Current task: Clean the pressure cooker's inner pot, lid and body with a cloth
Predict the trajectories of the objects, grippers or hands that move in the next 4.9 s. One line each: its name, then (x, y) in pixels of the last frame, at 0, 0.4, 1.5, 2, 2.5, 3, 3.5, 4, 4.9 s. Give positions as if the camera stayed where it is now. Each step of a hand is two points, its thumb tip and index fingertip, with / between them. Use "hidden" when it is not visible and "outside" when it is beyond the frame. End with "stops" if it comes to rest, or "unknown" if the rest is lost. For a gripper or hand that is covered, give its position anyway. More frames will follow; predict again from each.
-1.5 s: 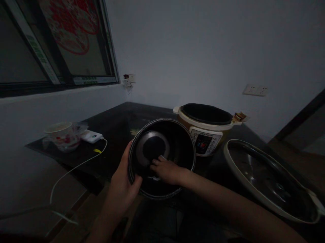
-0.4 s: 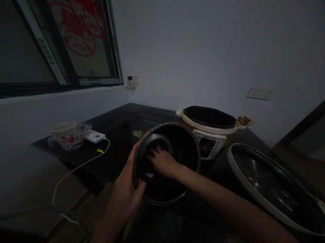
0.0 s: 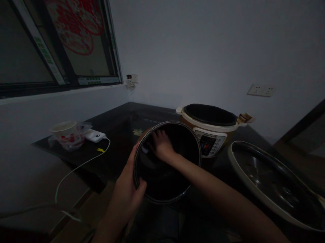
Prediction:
gold inner pot with black interior: (168, 162) (165, 161) (168, 161) (167, 161) (169, 161) (167, 161) (167, 161) (165, 160) (160, 152)
black and white cloth: (151, 142) (145, 168) (145, 150) (158, 138) (150, 175) (143, 159) (165, 177) (164, 189) (162, 164)
left hand: (143, 173)/(138, 145) (141, 173)/(135, 144) (145, 173)/(139, 144) (146, 172)/(139, 144) (146, 175)/(141, 145) (143, 176)/(139, 147) (144, 171)/(138, 142) (141, 167)/(134, 140) (139, 150)/(139, 134)
right hand: (149, 143)/(150, 134) (145, 172)/(139, 167) (143, 158)/(140, 146) (160, 141)/(157, 133) (148, 173)/(150, 172) (140, 154)/(136, 146) (163, 189)/(166, 182) (169, 206)/(162, 189) (169, 170)/(161, 165)

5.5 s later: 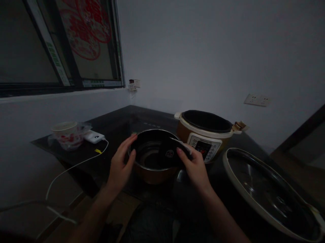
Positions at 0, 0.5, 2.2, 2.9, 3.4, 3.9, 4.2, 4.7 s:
gold inner pot with black interior: (156, 156) (156, 154) (176, 181) hidden hidden (195, 188) stops
black and white cloth: (172, 153) (122, 165) (145, 176) (200, 187) (214, 192) (205, 193) (200, 214) (214, 219)
left hand: (136, 151)/(138, 139) (134, 176)/(131, 162) (150, 178)/(151, 159) (193, 194)/(212, 175) (205, 200)/(225, 180) (195, 212)/(227, 194) outside/(227, 234) (209, 238)/outside
right hand: (175, 149)/(171, 147) (132, 194)/(124, 166) (182, 221)/(178, 207) unknown

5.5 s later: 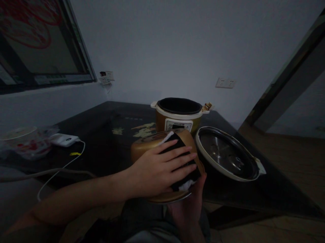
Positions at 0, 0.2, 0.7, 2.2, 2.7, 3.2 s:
gold inner pot with black interior: (167, 167) (168, 167) (170, 167) (179, 169) (178, 171) (177, 173)
black and white cloth: (179, 162) (175, 158) (151, 177) (142, 178) (137, 183) (132, 166)
left hand: (180, 178)/(195, 165) (171, 170)/(190, 158) (152, 196)/(159, 175) (146, 189)/(139, 168) (139, 188)/(134, 168) (132, 165)/(133, 154)
right hand: (203, 173)/(185, 162) (203, 171)/(188, 159) (199, 174)/(189, 167) (186, 197)/(171, 191) unknown

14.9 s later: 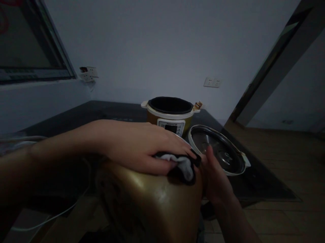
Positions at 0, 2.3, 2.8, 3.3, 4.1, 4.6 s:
gold inner pot with black interior: (151, 189) (168, 172) (165, 171) (163, 171) (163, 167) (161, 168)
black and white cloth: hidden (117, 158) (119, 160) (121, 163) (127, 177) (153, 183)

